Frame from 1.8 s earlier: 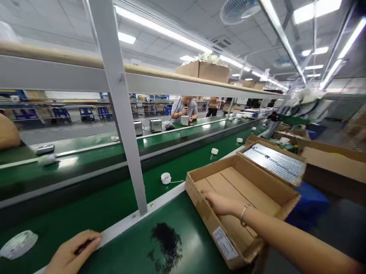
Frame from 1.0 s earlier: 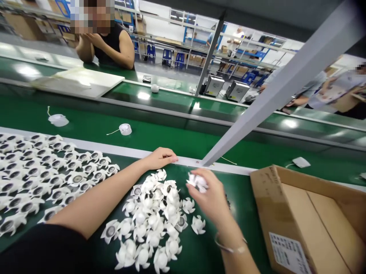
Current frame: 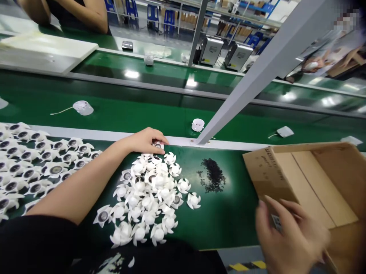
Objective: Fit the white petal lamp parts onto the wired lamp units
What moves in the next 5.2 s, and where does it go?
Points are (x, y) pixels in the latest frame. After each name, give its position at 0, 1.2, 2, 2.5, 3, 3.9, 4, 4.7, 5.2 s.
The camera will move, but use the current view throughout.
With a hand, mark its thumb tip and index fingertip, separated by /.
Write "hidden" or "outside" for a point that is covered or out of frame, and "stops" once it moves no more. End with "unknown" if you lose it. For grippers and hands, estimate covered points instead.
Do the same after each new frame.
white wired lamp unit: (198, 125) (198, 125) (198, 125) (211, 119) (195, 145) (167, 144) (164, 144) (156, 118) (156, 118)
white petal part: (158, 145) (166, 148) (168, 148) (167, 149) (168, 149) (163, 147) (163, 147) hidden hidden
white petal part: hidden hidden hidden hidden hidden hidden hidden (168, 158) (166, 148)
left hand: (164, 152)/(169, 146) (166, 151)/(171, 147) (166, 152)/(171, 145) (165, 155)/(174, 141) (165, 138)/(171, 138) (166, 138)/(171, 136) (166, 138)/(171, 136) (166, 163)/(172, 156) (165, 153)/(171, 150)
right hand: (259, 207)/(265, 193) (171, 148)/(171, 149) (169, 125)/(154, 114) (179, 127)/(185, 106) (175, 152)/(179, 145) (164, 148)/(164, 146) (163, 147)/(165, 146) (207, 167)/(207, 167) (204, 173)/(203, 173)

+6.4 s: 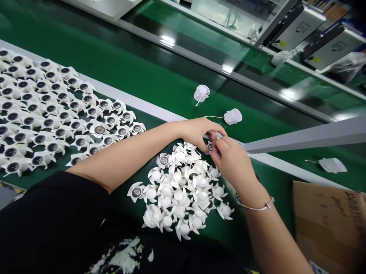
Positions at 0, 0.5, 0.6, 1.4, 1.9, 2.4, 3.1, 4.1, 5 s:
white wired lamp unit: (233, 116) (233, 116) (233, 116) (239, 137) (217, 151) (225, 145) (96, 51) stops
white petal part: (210, 145) (212, 145) (211, 145) (211, 148) (210, 153) hidden hidden hidden hidden
left hand: (206, 151)/(228, 139) (206, 149)/(218, 145) (207, 151)/(218, 146) (218, 141)/(224, 137) (217, 148)/(217, 143) (212, 144)/(213, 140) (212, 146)/(218, 146) (208, 149)/(219, 147) (208, 150)/(218, 147)
right hand: (213, 147)/(213, 147) (215, 154)/(212, 156) (218, 156)/(214, 155) (231, 142)/(240, 131) (212, 158)/(212, 149) (220, 154)/(216, 145) (247, 181)/(242, 177) (217, 148)/(216, 149) (214, 150)/(212, 149)

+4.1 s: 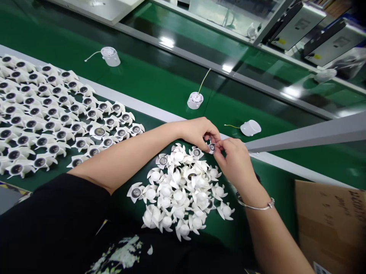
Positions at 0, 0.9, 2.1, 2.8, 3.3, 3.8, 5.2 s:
white wired lamp unit: (250, 128) (250, 128) (220, 144) (215, 147) (273, 115) stops
left hand: (207, 149)/(218, 146) (206, 150)/(216, 147) (218, 130)/(224, 128) (214, 142)/(220, 138) (216, 145)/(220, 131) (207, 155)/(217, 139) (216, 144)/(215, 137)
right hand: (215, 148)/(215, 149) (213, 149)/(211, 149) (218, 152)/(223, 147) (211, 152)/(212, 149) (269, 195)/(295, 180) (268, 233)/(280, 224) unknown

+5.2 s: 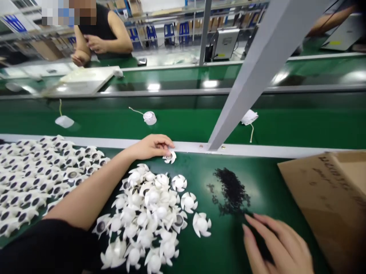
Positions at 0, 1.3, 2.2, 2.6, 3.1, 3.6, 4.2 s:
white wired lamp unit: (249, 117) (249, 117) (249, 117) (249, 117) (249, 117) (191, 109) (204, 141)
left hand: (171, 155)/(174, 149) (162, 165)/(171, 154) (166, 163)/(172, 156) (166, 163)/(172, 155) (166, 163)/(172, 155) (167, 162)/(173, 153) (160, 140)/(167, 143)

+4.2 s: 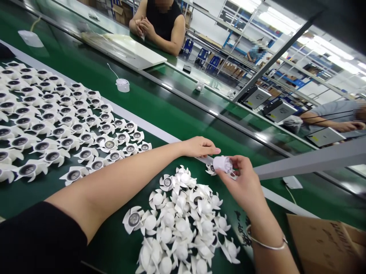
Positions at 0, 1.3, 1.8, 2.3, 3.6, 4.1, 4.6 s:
white wired lamp unit: (223, 164) (182, 112) stops
white wired lamp unit: (292, 182) (292, 182) (292, 182) (292, 182) (292, 182) (223, 145) (242, 176)
white petal part: hidden (207, 187) (212, 173) (215, 186) (214, 177) stops
left hand: (222, 153)/(215, 156) (214, 188)/(213, 187) (214, 169)/(212, 169) (210, 192)/(220, 186) (209, 184)/(216, 177) (209, 185)/(218, 175) (220, 168)/(222, 164)
right hand: (218, 169)/(227, 159) (249, 217)/(245, 217) (244, 214)/(241, 215) (229, 184)/(227, 185) (217, 182)/(213, 178) (227, 152)/(221, 138) (242, 174)/(243, 170)

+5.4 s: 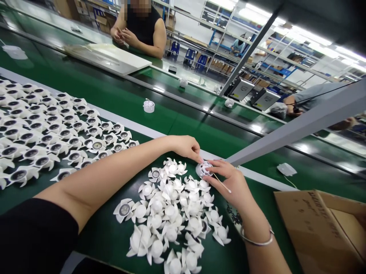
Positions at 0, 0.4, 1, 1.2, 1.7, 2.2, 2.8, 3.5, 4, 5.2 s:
white wired lamp unit: (204, 169) (208, 137) stops
white wired lamp unit: (287, 169) (287, 169) (287, 169) (287, 169) (287, 169) (287, 169) (287, 169) (242, 147) (226, 169) (212, 138)
white petal part: hidden (184, 167) (199, 158) (200, 162) (204, 168) (202, 167) (203, 167) (202, 168) (201, 167) hidden
left hand: (202, 164)/(195, 159) (184, 175)/(185, 166) (197, 165)/(202, 160) (197, 168)/(204, 163) (198, 170)/(205, 163) (200, 173)/(203, 168) (200, 173)/(204, 167) (199, 173)/(205, 167) (207, 158)/(210, 156) (189, 192)/(207, 186)
right hand: (205, 172)/(204, 165) (236, 180)/(234, 183) (241, 191)/(238, 199) (239, 191)/(236, 196) (219, 179)/(217, 182) (204, 167)/(204, 171) (208, 174)/(204, 175) (242, 152)/(243, 143) (228, 170)/(234, 164) (231, 173)/(231, 165)

